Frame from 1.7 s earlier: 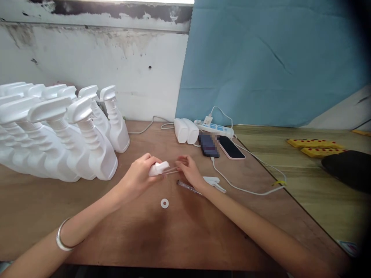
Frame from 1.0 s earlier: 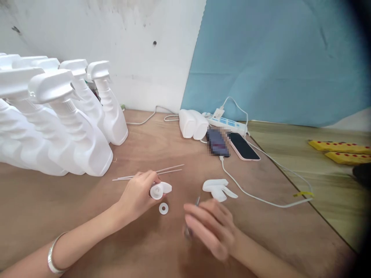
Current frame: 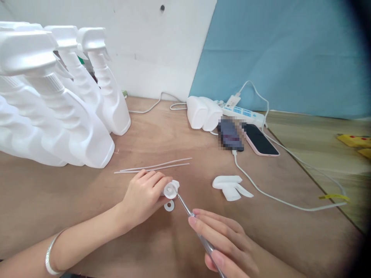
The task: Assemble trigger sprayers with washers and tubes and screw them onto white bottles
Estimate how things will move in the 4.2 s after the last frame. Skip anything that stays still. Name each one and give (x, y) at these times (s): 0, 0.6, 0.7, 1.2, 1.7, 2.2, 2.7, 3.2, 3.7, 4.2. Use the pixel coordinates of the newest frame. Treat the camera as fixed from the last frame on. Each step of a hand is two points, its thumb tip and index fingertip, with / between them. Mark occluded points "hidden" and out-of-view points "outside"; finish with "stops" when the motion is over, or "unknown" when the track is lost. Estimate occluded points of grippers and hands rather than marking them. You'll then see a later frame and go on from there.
white trigger sprayer head: (170, 189) (174, 189) (173, 188) (174, 189) (173, 190) (174, 195) (174, 193) (171, 184) (174, 183) (220, 168)
clear-handled screwdriver: (200, 233) (208, 230) (208, 225) (216, 202) (217, 190) (205, 187) (210, 187) (202, 190) (206, 216) (225, 262)
white ring washer: hidden hidden hidden hidden hidden hidden (175, 198) (170, 205) (175, 219) (175, 219)
left hand: (173, 190)/(172, 183) (174, 191)/(175, 183) (174, 191)/(174, 183) (174, 191)/(174, 184) (173, 192)/(175, 185) (171, 195)/(178, 188) (172, 195)/(179, 187) (168, 187)/(175, 178) (176, 189)/(177, 179) (217, 177)/(219, 162)
right hand: (210, 245)/(208, 259) (199, 220)/(209, 249) (198, 217)/(210, 242) (209, 203)/(232, 205) (216, 188)/(232, 185) (210, 181)/(218, 179) (209, 185)/(219, 181) (204, 180)/(209, 180) (203, 193)/(205, 193) (208, 228)/(200, 236)

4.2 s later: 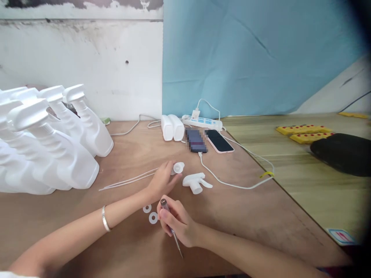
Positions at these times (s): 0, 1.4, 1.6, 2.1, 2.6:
white trigger sprayer head: (177, 168) (180, 175) stops
clear-handled screwdriver: (172, 228) (154, 196) (154, 196) (153, 197) hidden
white plastic bottle: (72, 162) (56, 157) (144, 167) (163, 173) (153, 195)
white trigger sprayer head: (29, 115) (29, 107) (44, 108) (99, 102) (46, 170)
left hand: (180, 175)/(181, 164) (15, 105)/outside (12, 103)/outside (95, 151)/(98, 104) (59, 186)/(70, 164)
right hand: (162, 209)/(162, 219) (160, 194)/(159, 183) (158, 202)/(161, 179) (172, 183)/(162, 193) (169, 197)/(156, 209)

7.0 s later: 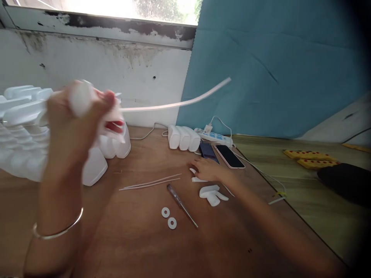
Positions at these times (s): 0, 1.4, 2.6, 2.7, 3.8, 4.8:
clear-handled screwdriver: (181, 205) (181, 205) (181, 205) (181, 205) (179, 202) (190, 227)
white trigger sprayer head: (93, 104) (150, 182) (155, 190) (156, 193) (155, 193) (157, 201)
thin white dip tube: (179, 104) (185, 152) (187, 159) (190, 160) (153, 179) (153, 179)
left hand: (129, 109)/(123, 115) (155, 173)/(158, 175) (159, 177)/(167, 179) (159, 178)/(165, 182) (159, 177)/(164, 185) (165, 183)/(166, 189)
right hand: (196, 172)/(189, 167) (159, 174)/(157, 174) (166, 173)/(166, 177) (174, 167)/(174, 171) (174, 200)/(181, 197) (185, 223)/(190, 226)

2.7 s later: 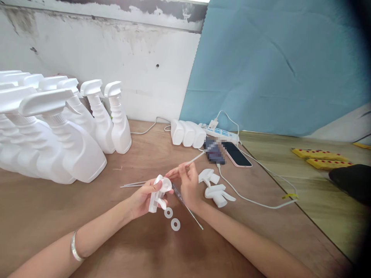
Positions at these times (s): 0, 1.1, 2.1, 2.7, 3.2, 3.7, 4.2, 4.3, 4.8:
clear-handled screwdriver: (185, 205) (184, 203) (197, 232) (192, 231) (201, 213) (201, 192) (202, 191) (201, 188) (201, 200)
white trigger sprayer head: (159, 193) (157, 192) (159, 201) (161, 200) (162, 201) (161, 196) (162, 199) (161, 197) (160, 195)
thin white dip tube: (196, 158) (155, 177) stops
left hand: (162, 177)/(168, 181) (161, 175)/(167, 184) (168, 182)/(169, 189) (170, 181)/(171, 190) (171, 182)/(170, 198) (168, 179)/(167, 193) (170, 180)/(167, 193) (169, 179)/(166, 192) (166, 179)/(165, 192)
right hand: (179, 165)/(179, 170) (177, 199)/(185, 197) (190, 228)/(196, 231) (188, 229)/(192, 245) (194, 215)/(200, 209) (199, 196)/(202, 191) (199, 195)/(203, 190) (199, 191)/(203, 188) (196, 204)/(202, 199)

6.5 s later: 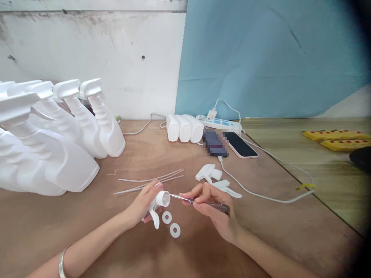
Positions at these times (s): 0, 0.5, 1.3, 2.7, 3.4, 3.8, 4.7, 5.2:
clear-handled screwdriver: (200, 202) (194, 194) (195, 196) (194, 195) (194, 198) (195, 197) stops
white trigger sprayer head: (158, 204) (155, 200) (154, 204) (155, 209) (156, 208) (159, 205) (164, 206) (167, 203)
left hand: (164, 183)/(161, 194) (162, 181)/(161, 196) (163, 186)/(159, 203) (165, 192)/(161, 199) (166, 192)/(161, 199) (168, 189)/(163, 196) (170, 212)/(171, 199) (167, 208)/(171, 196)
right hand: (196, 202)/(201, 209) (194, 195)/(200, 199) (195, 198)/(201, 200) (195, 189)/(202, 194) (194, 190)/(201, 197) (190, 187)/(180, 188) (191, 187)/(174, 186) (189, 185)/(176, 189)

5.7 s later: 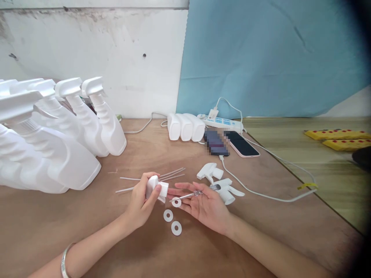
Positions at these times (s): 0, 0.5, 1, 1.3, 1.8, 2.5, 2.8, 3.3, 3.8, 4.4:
clear-handled screwdriver: (196, 193) (199, 195) (206, 199) (205, 199) (200, 201) (186, 194) (183, 192) (178, 195) stops
white trigger sprayer head: (157, 188) (152, 181) (200, 160) (211, 166) stops
white bottle with sprayer: (111, 127) (111, 127) (111, 127) (111, 127) (111, 127) (107, 129) (132, 126) (168, 142) (180, 150) (184, 166)
left hand: (159, 184)/(158, 178) (152, 172)/(150, 168) (207, 149)/(204, 155) (221, 156)/(223, 161) (123, 80)/(104, 53) (106, 94)/(89, 80) (108, 69)/(82, 35) (141, 83)/(141, 81) (163, 92)/(164, 54) (175, 138)/(187, 24)
right hand: (192, 183)/(177, 185) (197, 185)/(182, 186) (205, 190)/(193, 187) (204, 190)/(196, 186) (204, 193)/(191, 182) (185, 191)/(180, 183) (183, 194)/(179, 181) (183, 206)/(178, 184) (202, 183)/(189, 169) (209, 195)/(187, 191)

